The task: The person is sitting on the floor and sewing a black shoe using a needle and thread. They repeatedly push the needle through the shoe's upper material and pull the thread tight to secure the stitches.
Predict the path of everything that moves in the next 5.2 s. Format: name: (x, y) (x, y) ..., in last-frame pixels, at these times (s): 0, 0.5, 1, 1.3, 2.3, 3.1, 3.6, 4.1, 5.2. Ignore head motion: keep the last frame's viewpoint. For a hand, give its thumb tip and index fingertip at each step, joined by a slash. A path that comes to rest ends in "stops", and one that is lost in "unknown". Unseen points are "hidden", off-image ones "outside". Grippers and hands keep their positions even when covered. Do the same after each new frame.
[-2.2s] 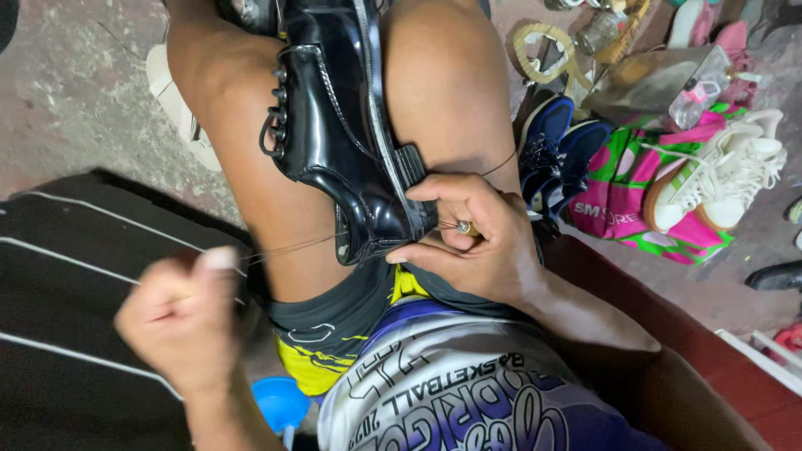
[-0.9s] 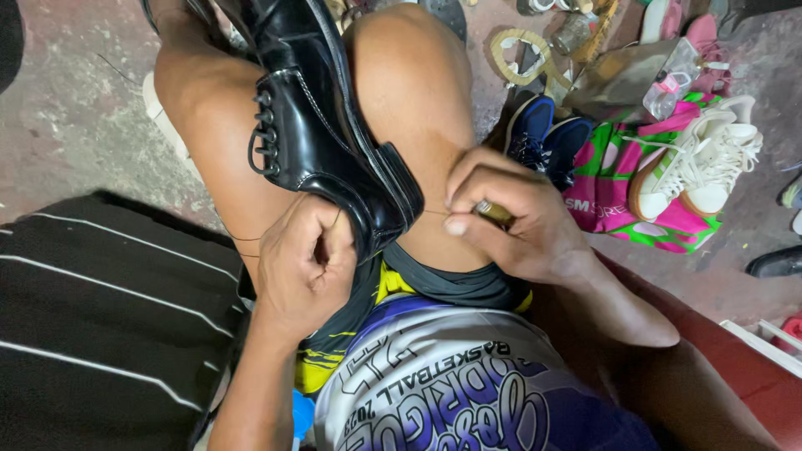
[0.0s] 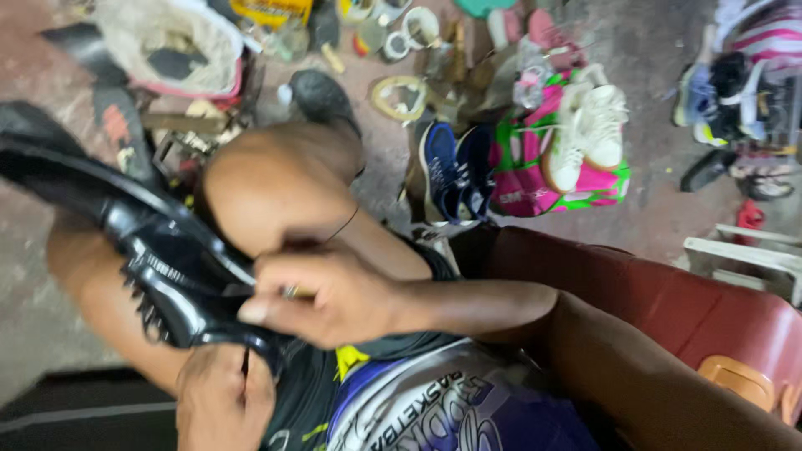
black leather lace-up shoe: (150, 244) (168, 245) (176, 251) (177, 252) (177, 255) (205, 252) (209, 240) (195, 242) (197, 249)
sewing awl with wooden handle: (291, 292) (390, 239) (301, 288) (296, 290) (292, 291) (296, 295) (299, 286) (302, 276) (298, 284)
black sewing thread: (343, 225) (324, 255) (333, 217) (335, 223) (335, 223) (335, 223) (335, 223) hidden (131, 374)
left hand: (260, 345)/(255, 348) (286, 320)/(249, 315) (300, 336)/(269, 317) (301, 335)/(273, 317) (309, 332)/(271, 331) (311, 327)/(266, 343) (309, 318)/(266, 340) (306, 320)/(262, 326) (205, 335)/(217, 318)
right hand: (247, 313)/(272, 307) (366, 235)/(344, 225) (333, 282)/(296, 279) (330, 284)/(293, 281) (344, 298)/(294, 279) (321, 286)/(305, 283) (304, 302)/(296, 288) (289, 298)/(291, 278) (308, 281)/(306, 276)

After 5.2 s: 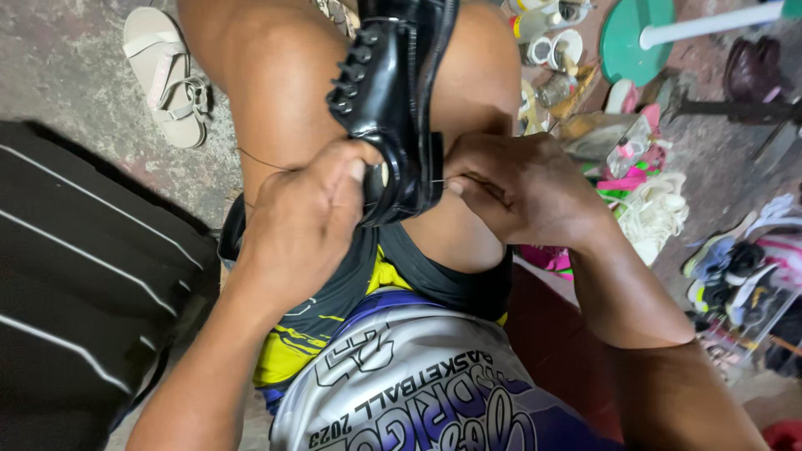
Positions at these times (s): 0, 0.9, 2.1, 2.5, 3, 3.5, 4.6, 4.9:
black leather lace-up shoe: (395, 81) (385, 85) (384, 86) (383, 90) (400, 80) (413, 92) (382, 89) (377, 82)
sewing awl with wooden handle: (445, 180) (461, 181) (457, 178) (466, 183) (455, 177) (455, 175) (457, 180) (450, 180)
black sewing thread: (263, 162) (312, 144) (295, 172) (286, 169) (293, 153) (283, 154) (301, 161) (287, 159)
left hand: (357, 169)/(366, 162) (378, 207)/(351, 213) (391, 191)/(389, 200) (387, 190)/(388, 189) (398, 183)/(396, 181) (399, 172)/(395, 172) (410, 184)/(358, 210) (403, 180)/(344, 218)
right hand: (456, 183)/(459, 177) (471, 199)/(479, 170) (445, 204)/(496, 174) (466, 206)/(489, 183) (449, 201)/(491, 174) (439, 204)/(484, 176) (461, 202)/(486, 176) (439, 207)/(492, 176)

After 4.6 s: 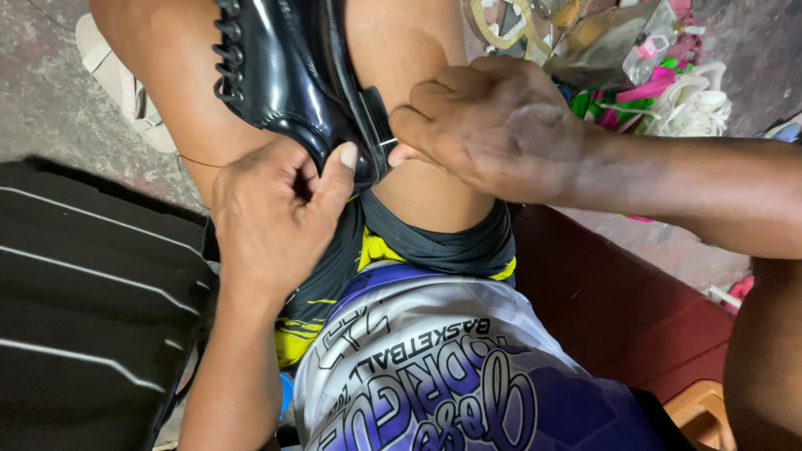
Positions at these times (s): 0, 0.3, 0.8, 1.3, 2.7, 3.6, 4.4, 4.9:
black leather lace-up shoe: (288, 56) (283, 50) (269, 34) (274, 34) outside stops
sewing awl with wooden handle: (392, 142) (391, 141) (403, 132) (391, 135) (429, 145) hidden (369, 177) (396, 175)
black sewing thread: (200, 163) (194, 162) (180, 162) (190, 157) (408, 146) (429, 135) (473, 87) (405, 112)
left hand: (344, 156)/(297, 196) (339, 154)/(289, 206) (367, 144)/(281, 166) (364, 132)/(292, 181) (389, 185)/(369, 159) (357, 152)/(351, 149) (402, 209)/(345, 83) (401, 204)/(326, 79)
right hand: (403, 164)/(422, 131) (387, 174)/(435, 127) (418, 126)/(428, 128) (424, 144)/(422, 128) (433, 161)/(467, 135) (418, 252)/(424, 216) (404, 178)/(405, 157) outside

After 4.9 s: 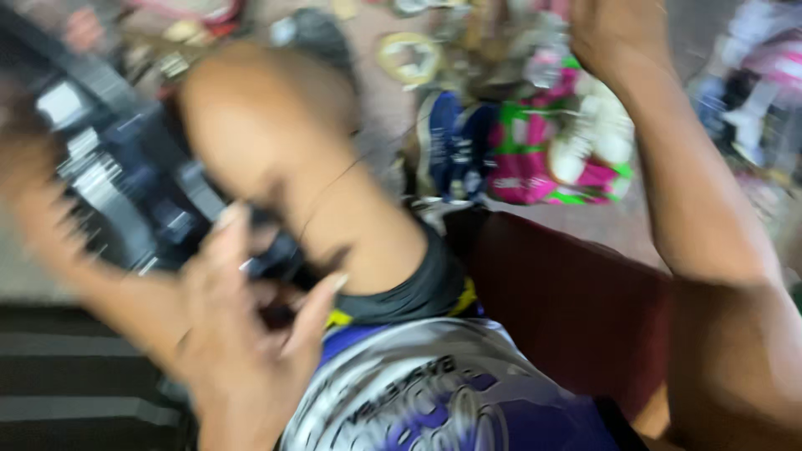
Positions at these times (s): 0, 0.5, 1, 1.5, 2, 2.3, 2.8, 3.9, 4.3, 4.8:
black leather lace-up shoe: (113, 157) (113, 157) (192, 157) (193, 169) (183, 165) (177, 166) (198, 171) (183, 168) (181, 175) (189, 177)
sewing awl with wooden handle: (323, 256) (346, 249) (350, 229) (339, 226) (393, 227) (347, 215) (363, 198) (424, 201) (319, 231) (312, 234)
black sewing thread: (328, 190) (349, 185) (325, 228) (188, 298) (326, 200) (327, 227) (366, 166) (319, 194) (337, 181) (337, 181)
left hand: (332, 282)/(227, 207) (311, 272)/(246, 222) (251, 263)/(228, 288) (78, 324)/(75, 356) (260, 264)/(240, 273) (244, 260)/(219, 307) (264, 274)/(262, 274) (267, 250)/(224, 212) (271, 254)/(214, 197) (284, 267)/(236, 219)
right hand: (559, 6)/(553, 16) (349, 259)/(315, 209) (314, 291)/(306, 198) (293, 281)/(287, 197) (369, 273)/(329, 165) (322, 258)/(322, 203) (337, 212)/(349, 219) (378, 185)/(350, 179) (342, 230)/(313, 220) (361, 239)/(315, 223)

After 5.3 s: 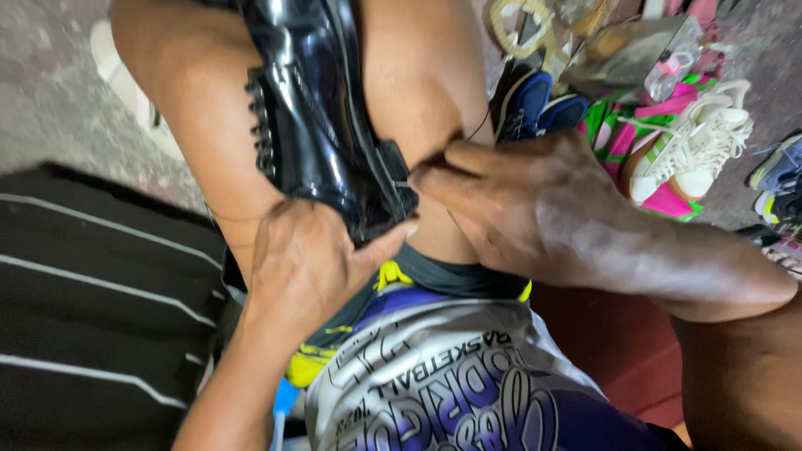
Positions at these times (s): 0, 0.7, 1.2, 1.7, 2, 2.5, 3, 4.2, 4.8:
black leather lace-up shoe: (313, 100) (324, 145) (330, 152) (323, 141) (342, 122) (386, 98) (341, 125) (340, 126) (314, 134)
sewing awl with wooden handle: (406, 184) (423, 213) (407, 209) (434, 198) (451, 191) (433, 195) (416, 199) (406, 206) (434, 178)
black sewing thread: (479, 125) (479, 125) (479, 125) (479, 125) (212, 234) (215, 246) (255, 247) hidden (416, 184)
left hand: (406, 230)/(346, 216) (417, 264)/(385, 220) (408, 246)/(377, 213) (405, 240)/(370, 192) (304, 262)/(289, 258) (329, 262)/(307, 251) (334, 236)/(337, 222) (351, 230)/(334, 248) (336, 230)/(323, 240)
right hand: (463, 205)/(424, 178) (476, 217)/(443, 207) (444, 224)/(445, 212) (410, 225)/(428, 215) (425, 195)/(432, 188) (440, 186)/(444, 180) (428, 202)/(431, 191) (428, 217)/(435, 201) (429, 202)/(472, 154)

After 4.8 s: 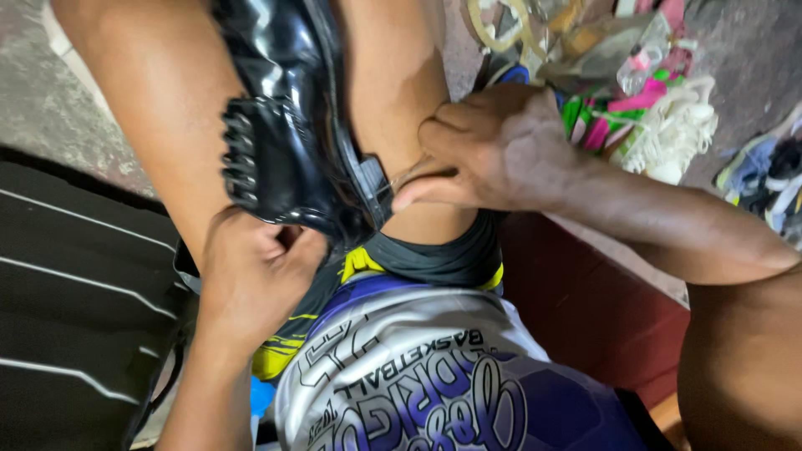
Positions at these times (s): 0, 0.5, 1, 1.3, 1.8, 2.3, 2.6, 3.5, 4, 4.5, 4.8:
black leather lace-up shoe: (291, 119) (285, 95) (285, 95) (285, 95) (285, 95) (285, 95) (299, 103) (301, 112) (298, 109) (309, 88) (306, 85)
sewing awl with wooden handle: (420, 169) (463, 183) (402, 187) (460, 201) (448, 215) (437, 228) (472, 205) (437, 208) (425, 191) (412, 209) (405, 214)
black sewing thread: (401, 177) (407, 177) (380, 195) (419, 210) (428, 165) (437, 149) (412, 169) (393, 194) (221, 221) (445, 131) (439, 140)
left hand: (315, 223)/(302, 233) (378, 241)/(359, 223) (351, 243)/(340, 204) (406, 237)/(378, 149) (433, 249)/(355, 145) (349, 246)/(341, 225) (315, 224)/(302, 235) (326, 223)/(315, 224) (318, 219)/(304, 249) (348, 224)/(332, 245) (344, 226)/(330, 240)
right hand: (414, 195)/(460, 145) (430, 196)/(482, 169) (413, 202)/(420, 175) (426, 232)/(427, 207) (641, 14)/(653, 3) (455, 209)/(434, 166) (432, 251)/(431, 162) (416, 259)/(412, 139) (406, 211)/(429, 192) (373, 205)/(395, 214) (359, 195)/(386, 208)

